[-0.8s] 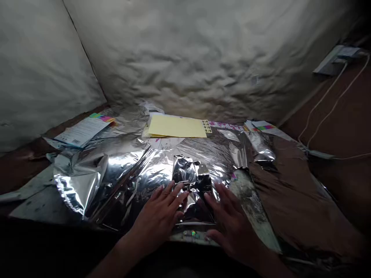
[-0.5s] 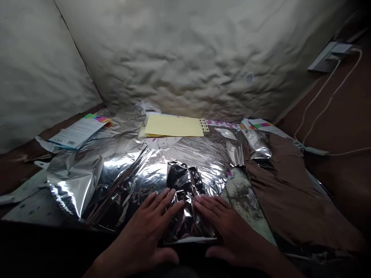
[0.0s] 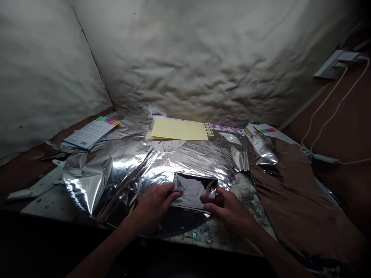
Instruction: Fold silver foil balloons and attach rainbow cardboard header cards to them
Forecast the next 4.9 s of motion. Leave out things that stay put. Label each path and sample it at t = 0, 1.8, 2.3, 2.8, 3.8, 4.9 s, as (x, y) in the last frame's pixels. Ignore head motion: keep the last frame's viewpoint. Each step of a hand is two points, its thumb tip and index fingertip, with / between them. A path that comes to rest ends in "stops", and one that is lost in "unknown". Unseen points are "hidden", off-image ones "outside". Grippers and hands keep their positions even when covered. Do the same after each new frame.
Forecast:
small folded silver foil balloon: (194, 192) (204, 177) stops
white printed cardboard sleeve with rainbow header: (272, 134) (272, 134) (280, 132) (250, 132) (170, 131) (169, 147)
right hand: (204, 201)/(203, 195) (219, 159)/(218, 145) (259, 129)/(264, 127) unknown

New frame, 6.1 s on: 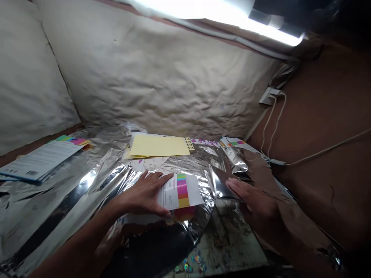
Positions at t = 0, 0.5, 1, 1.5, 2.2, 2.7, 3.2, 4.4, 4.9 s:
small folded silver foil balloon: (227, 184) (203, 188) hidden hidden hidden hidden hidden hidden hidden
white printed cardboard sleeve with rainbow header: (168, 193) (165, 186) (160, 173) (166, 157) (171, 195) (168, 199) (168, 208) (176, 226) (174, 234)
left hand: (169, 216)/(174, 174) (175, 209)/(174, 165) (174, 188)/(171, 156) (175, 178)/(143, 141) (167, 170)/(166, 165) (165, 172)/(165, 163) (165, 175)/(168, 168) (161, 190)/(170, 184) (160, 194)/(170, 193)
right hand: (239, 202)/(228, 187) (203, 198)/(191, 188) (183, 167)/(171, 179) (177, 161)/(175, 151) (176, 166)/(172, 160) (171, 180)/(167, 175) (180, 166)/(176, 165) (174, 197)/(173, 195) (175, 198)/(174, 199)

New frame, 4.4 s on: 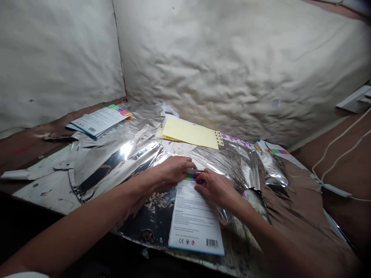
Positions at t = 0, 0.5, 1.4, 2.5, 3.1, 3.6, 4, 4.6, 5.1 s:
white printed cardboard sleeve with rainbow header: (196, 212) (192, 218) (206, 207) (183, 197) (179, 192) (178, 192) (179, 192) (183, 185) (182, 187)
left hand: (186, 174)/(196, 172) (185, 178)/(195, 180) (197, 178)/(194, 165) (198, 163)/(194, 164) (195, 161)/(192, 160) (194, 160)/(189, 159) (196, 161)/(189, 159) (196, 156)/(192, 154) (197, 156)/(193, 154)
right hand: (198, 185)/(197, 183) (199, 186)/(198, 187) (202, 180)/(203, 181) (201, 162)/(201, 167) (200, 162)/(196, 166) (194, 161)/(189, 155) (198, 157)/(193, 159) (205, 150)/(199, 149) (206, 146)/(205, 143)

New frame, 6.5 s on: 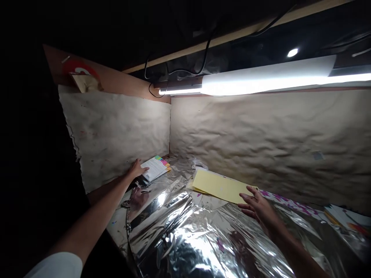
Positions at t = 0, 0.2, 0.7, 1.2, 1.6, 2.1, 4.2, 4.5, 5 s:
white printed cardboard sleeve with rainbow header: (152, 168) (155, 169) (144, 170) stops
large flat silver foil balloon: (157, 202) (157, 202) (157, 202) (162, 192) (167, 184) (170, 187) (212, 244) (232, 250) (255, 258)
yellow paper sheet: (220, 187) (220, 187) (220, 187) (220, 187) (220, 187) (220, 187) (220, 187) (222, 184) (213, 180)
left hand: (151, 164)/(145, 159) (157, 175)/(151, 165) (155, 177)/(157, 168) (155, 177)/(156, 167) (156, 176)/(156, 168) (161, 166)/(161, 168) unknown
right hand: (240, 192)/(245, 186) (238, 195)/(240, 189) (215, 197)/(215, 198) unknown

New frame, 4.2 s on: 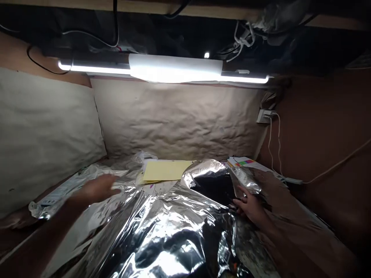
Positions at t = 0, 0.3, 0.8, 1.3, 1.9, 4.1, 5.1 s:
large flat silver foil balloon: (165, 224) (181, 218) (194, 213) (194, 213) (194, 213) (285, 227) (284, 223)
right hand: (234, 198)/(236, 186) (235, 197)/(232, 187) (236, 195)/(231, 192) (236, 194)/(231, 191) (212, 184)/(212, 177) outside (275, 211)/(273, 217)

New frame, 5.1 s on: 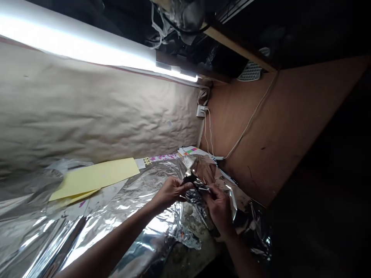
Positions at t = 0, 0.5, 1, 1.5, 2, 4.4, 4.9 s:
large flat silver foil balloon: (194, 197) (159, 219) (118, 244) (89, 273) (83, 273) (110, 227) hidden
right hand: (202, 186)/(202, 190) (272, 222)/(291, 211) (199, 196)/(194, 189) (152, 242)/(142, 222) (140, 250)/(128, 236) (183, 142)/(180, 148) unknown

